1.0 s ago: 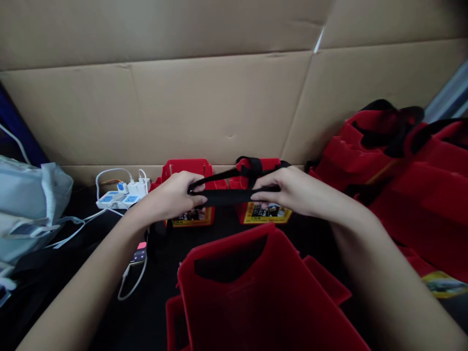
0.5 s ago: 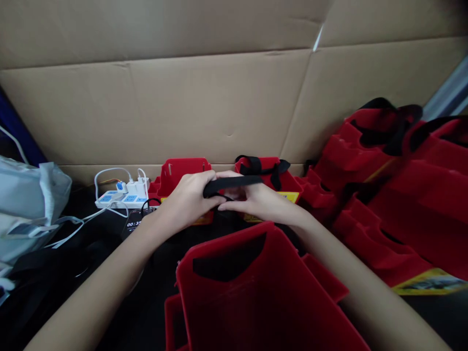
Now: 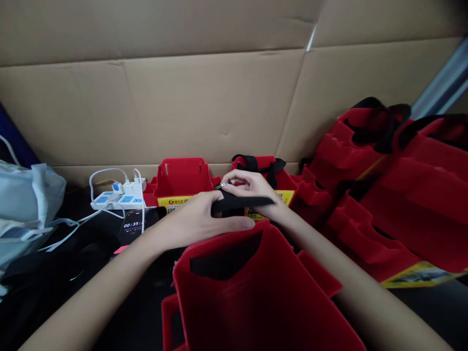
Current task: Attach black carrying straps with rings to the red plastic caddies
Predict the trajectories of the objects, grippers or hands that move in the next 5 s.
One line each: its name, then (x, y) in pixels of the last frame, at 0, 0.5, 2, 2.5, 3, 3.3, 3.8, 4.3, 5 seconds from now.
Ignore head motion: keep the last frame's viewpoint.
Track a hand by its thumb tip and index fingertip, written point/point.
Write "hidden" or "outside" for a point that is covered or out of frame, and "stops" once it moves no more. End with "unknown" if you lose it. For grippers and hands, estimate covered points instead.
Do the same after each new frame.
black strap with metal rings: (234, 203) (234, 205) (222, 192) (223, 190) (218, 192) (216, 193) (223, 195) (221, 192) (220, 198)
left hand: (252, 220)/(235, 217) (230, 207)/(223, 202) (218, 196)/(208, 198) (224, 191)/(216, 196) (225, 192)/(207, 195) (221, 191)/(206, 191) (228, 190)/(220, 187) (215, 197)/(217, 185) (216, 201)/(227, 188)
right hand: (223, 185)/(222, 186) (227, 184)/(226, 185) (228, 187)/(224, 180) (232, 172)/(228, 172) (222, 193)/(219, 181) (226, 192)/(219, 176) (226, 194)/(223, 187) (226, 189)/(219, 181) (225, 192)/(220, 185)

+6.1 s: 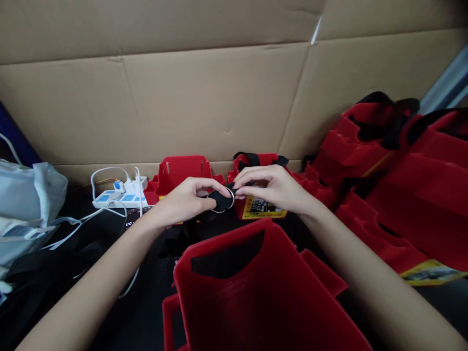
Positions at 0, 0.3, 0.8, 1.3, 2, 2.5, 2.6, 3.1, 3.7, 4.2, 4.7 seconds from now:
black strap with metal rings: (222, 200) (229, 183) (223, 193) (230, 186) (232, 190) (234, 194) (234, 195) (234, 193) (230, 195) (238, 191) (239, 193)
left hand: (213, 204)/(232, 197) (211, 200)/(228, 189) (212, 203)/(233, 188) (218, 192)/(219, 190) (223, 189)/(223, 188) (228, 198)/(224, 195) (228, 199)/(222, 198) (216, 197)/(214, 196) (217, 202)/(217, 202) (228, 198)/(226, 195) (226, 202)/(219, 209)
right hand: (240, 191)/(237, 192) (272, 149)/(272, 149) (226, 196)/(220, 172) (228, 186)/(228, 181) (225, 192)/(232, 184) (229, 195)/(232, 190) (227, 197)/(234, 190) (231, 191)/(228, 194) (226, 202)/(224, 189) (238, 195)/(231, 182) (252, 193)/(240, 173)

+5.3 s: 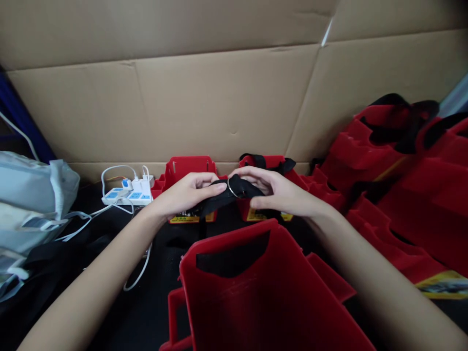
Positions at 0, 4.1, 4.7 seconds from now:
red plastic caddy with yellow label: (260, 292) hidden (279, 160)
black strap with metal rings: (230, 190) hidden (268, 126)
left hand: (229, 186)/(219, 194) (139, 265)/(146, 241) (206, 306)/(225, 290)

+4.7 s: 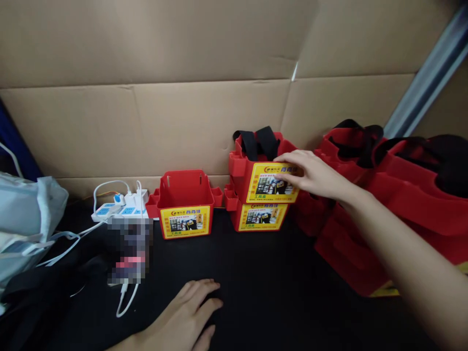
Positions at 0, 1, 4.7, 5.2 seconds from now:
black strap with metal rings: (58, 288) (58, 288) (251, 188) (237, 190)
left hand: (206, 323)/(224, 305) (198, 277)/(209, 261) unknown
right hand: (276, 174)/(272, 164) (225, 285)/(210, 265) (304, 165)/(296, 157) (251, 182)/(241, 187)

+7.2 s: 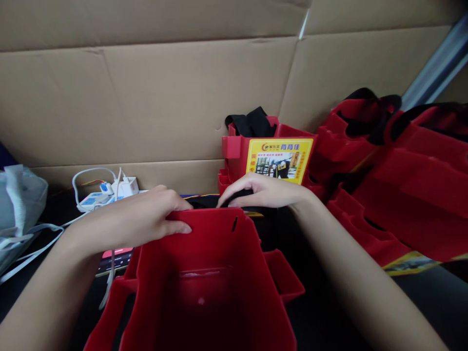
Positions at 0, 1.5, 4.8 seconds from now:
red plastic caddy with yellow label: (205, 283) (194, 283) (211, 281)
black strap with metal rings: (205, 201) (206, 201) (104, 246)
left hand: (187, 226)/(173, 231) (182, 223)/(169, 227) (9, 235)/(59, 218)
right hand: (232, 206)/(222, 208) (232, 213)/(221, 219) (239, 217)/(228, 211)

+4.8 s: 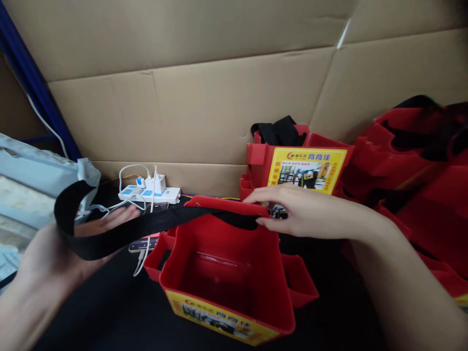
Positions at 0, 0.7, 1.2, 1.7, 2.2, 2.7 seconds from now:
black strap with metal rings: (146, 224) (175, 209) (137, 219) (147, 232) (178, 290) (183, 297)
left hand: (88, 206)/(114, 200) (128, 178)/(142, 170) unknown
right hand: (259, 218)/(249, 213) (239, 224)/(238, 230) (253, 225)/(243, 228) (256, 251)/(248, 266) (231, 201)/(215, 183) (228, 206)/(209, 201)

